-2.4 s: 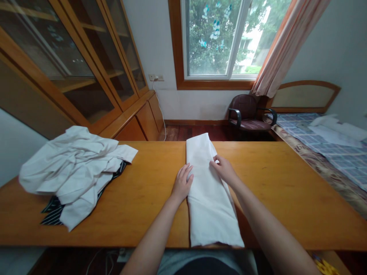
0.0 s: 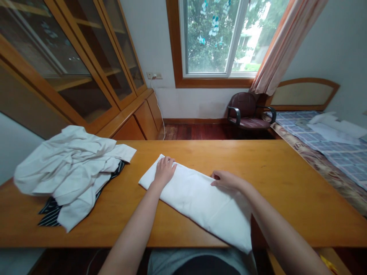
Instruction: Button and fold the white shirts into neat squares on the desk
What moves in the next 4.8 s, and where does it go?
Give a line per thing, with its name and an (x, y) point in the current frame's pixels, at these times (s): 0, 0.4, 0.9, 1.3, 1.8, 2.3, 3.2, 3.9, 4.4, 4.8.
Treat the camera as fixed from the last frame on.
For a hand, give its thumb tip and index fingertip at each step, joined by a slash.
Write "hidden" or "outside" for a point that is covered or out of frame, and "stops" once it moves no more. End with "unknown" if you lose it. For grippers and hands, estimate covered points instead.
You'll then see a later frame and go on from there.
folded white shirt: (196, 196) (196, 187) (195, 184) (184, 178) (184, 173) (182, 173) (185, 171) stops
left hand: (175, 165)/(175, 162) (169, 163)/(167, 164) (165, 163)/(162, 164) (158, 161)/(155, 162) (156, 160)/(153, 161) (170, 166)/(171, 163) (189, 190)/(194, 178) (185, 181)/(192, 177) (185, 179)/(191, 174) (185, 179)/(191, 174)
right hand: (213, 183)/(212, 181) (217, 169)/(218, 171) (229, 162)/(230, 163) (209, 177)/(207, 170) (234, 172)/(232, 172) (229, 178)/(232, 179) (233, 173)/(235, 173) (234, 179)/(238, 174) (233, 176)/(236, 176) (216, 181)/(214, 181)

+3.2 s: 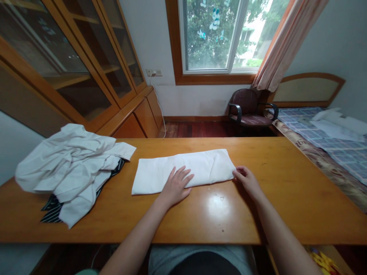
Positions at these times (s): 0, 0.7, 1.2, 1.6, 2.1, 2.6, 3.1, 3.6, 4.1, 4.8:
left hand: (189, 187)/(193, 176) (184, 179)/(192, 174) (184, 176)/(191, 172) (185, 177)/(190, 172) (178, 174)/(185, 168) (177, 177)/(186, 171) (185, 183)/(188, 177) (175, 172)/(176, 163) (179, 167)/(180, 163) (177, 168)/(179, 159)
right hand: (233, 171)/(235, 170) (234, 177)/(238, 172) (233, 173)/(236, 173) (216, 179)/(214, 179) (225, 180)/(223, 181) (227, 177)/(229, 173) (230, 172)/(229, 163) (230, 164)/(231, 157) (229, 167)/(226, 164) (210, 174)/(211, 164)

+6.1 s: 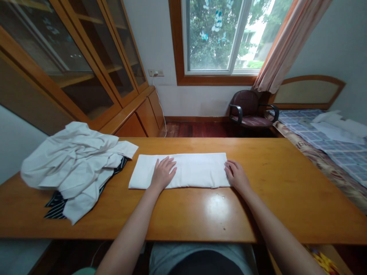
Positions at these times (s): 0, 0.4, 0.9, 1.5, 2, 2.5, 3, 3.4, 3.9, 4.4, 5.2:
folded white shirt: (182, 170) (182, 170) (181, 168) (180, 167) (180, 167) (180, 166) (179, 167) (181, 168) (182, 168) (183, 168) (190, 172)
left hand: (176, 168)/(177, 164) (204, 188)/(207, 182) (200, 181)/(203, 179) (199, 177)/(202, 175) (199, 177)/(202, 174) (198, 176)/(201, 173) (198, 177)/(200, 174) (199, 182)/(201, 178) (190, 173)/(189, 162) (185, 172)/(185, 161) (178, 168)/(175, 159)
right hand: (226, 168)/(224, 164) (228, 186)/(228, 184) (230, 183)/(229, 183) (233, 181)/(232, 184) (229, 180)/(228, 183) (236, 178)/(235, 181) (230, 179)/(229, 181) (233, 181)/(235, 186) (212, 166)/(209, 159) (201, 168)/(204, 158) (210, 164)/(212, 156)

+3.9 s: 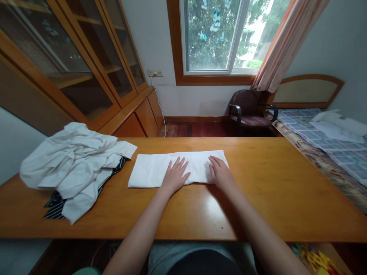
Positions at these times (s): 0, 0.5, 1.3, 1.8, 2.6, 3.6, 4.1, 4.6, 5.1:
folded white shirt: (181, 168) (182, 168) (189, 172) (198, 175) (196, 171) (197, 172) (198, 178) stops
left hand: (188, 172)/(188, 162) (184, 171)/(184, 161) (176, 168)/(174, 159) (176, 166)/(173, 158) (166, 162)/(161, 155) (166, 184)/(161, 186) (177, 208)/(172, 212) (173, 191)/(178, 188) (175, 192)/(180, 189)
right hand: (211, 166)/(208, 159) (199, 168)/(202, 158) (209, 164)/(210, 156) (202, 166)/(205, 157) (219, 173)/(216, 166) (224, 169)/(224, 161) (216, 175)/(209, 167) (218, 190)/(210, 183) (211, 203)/(198, 201)

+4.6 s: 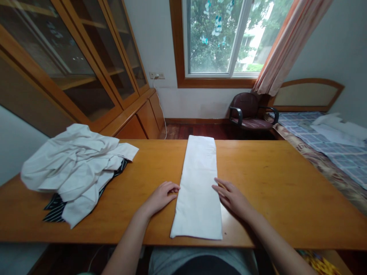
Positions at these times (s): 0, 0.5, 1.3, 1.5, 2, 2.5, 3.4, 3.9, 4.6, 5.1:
folded white shirt: (199, 182) (199, 183) (199, 182) (200, 182) (198, 183) (198, 179) (197, 178) (195, 176) stops
left hand: (175, 194)/(180, 191) (177, 195)/(182, 192) (182, 204)/(192, 200) (183, 205)/(192, 201) (183, 204)/(190, 204) (191, 184)/(186, 170) (188, 184)/(184, 185) (187, 179)/(185, 180) (182, 177)/(183, 171) (177, 178)/(183, 172)
right hand: (220, 194)/(212, 186) (214, 207)/(200, 205) (213, 209)/(204, 201) (218, 209)/(208, 203) (221, 198)/(215, 202) (213, 187)/(211, 185) (213, 180)/(211, 180) (209, 184)/(205, 180) (204, 197)/(202, 180) (215, 196)/(210, 181)

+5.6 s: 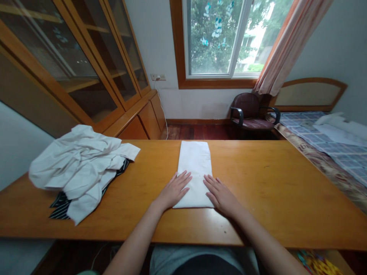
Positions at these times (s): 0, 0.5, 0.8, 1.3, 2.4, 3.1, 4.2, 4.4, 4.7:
folded white shirt: (194, 173) (195, 174) (195, 174) (194, 173) (198, 176) (197, 177) (200, 178) stops
left hand: (188, 189)/(193, 178) (171, 188)/(182, 179) (175, 188)/(182, 179) (173, 192)/(183, 180) (184, 189)/(189, 189) (185, 183)/(183, 173) (191, 186)/(180, 170) (188, 184)/(181, 173) (187, 182)/(189, 171)
right hand: (208, 193)/(202, 181) (219, 196)/(211, 183) (217, 213)/(208, 190) (213, 204)/(206, 192) (214, 203)/(211, 177) (211, 185)/(207, 180) (213, 173)/(213, 175) (213, 173)/(215, 176) (213, 172)/(216, 169)

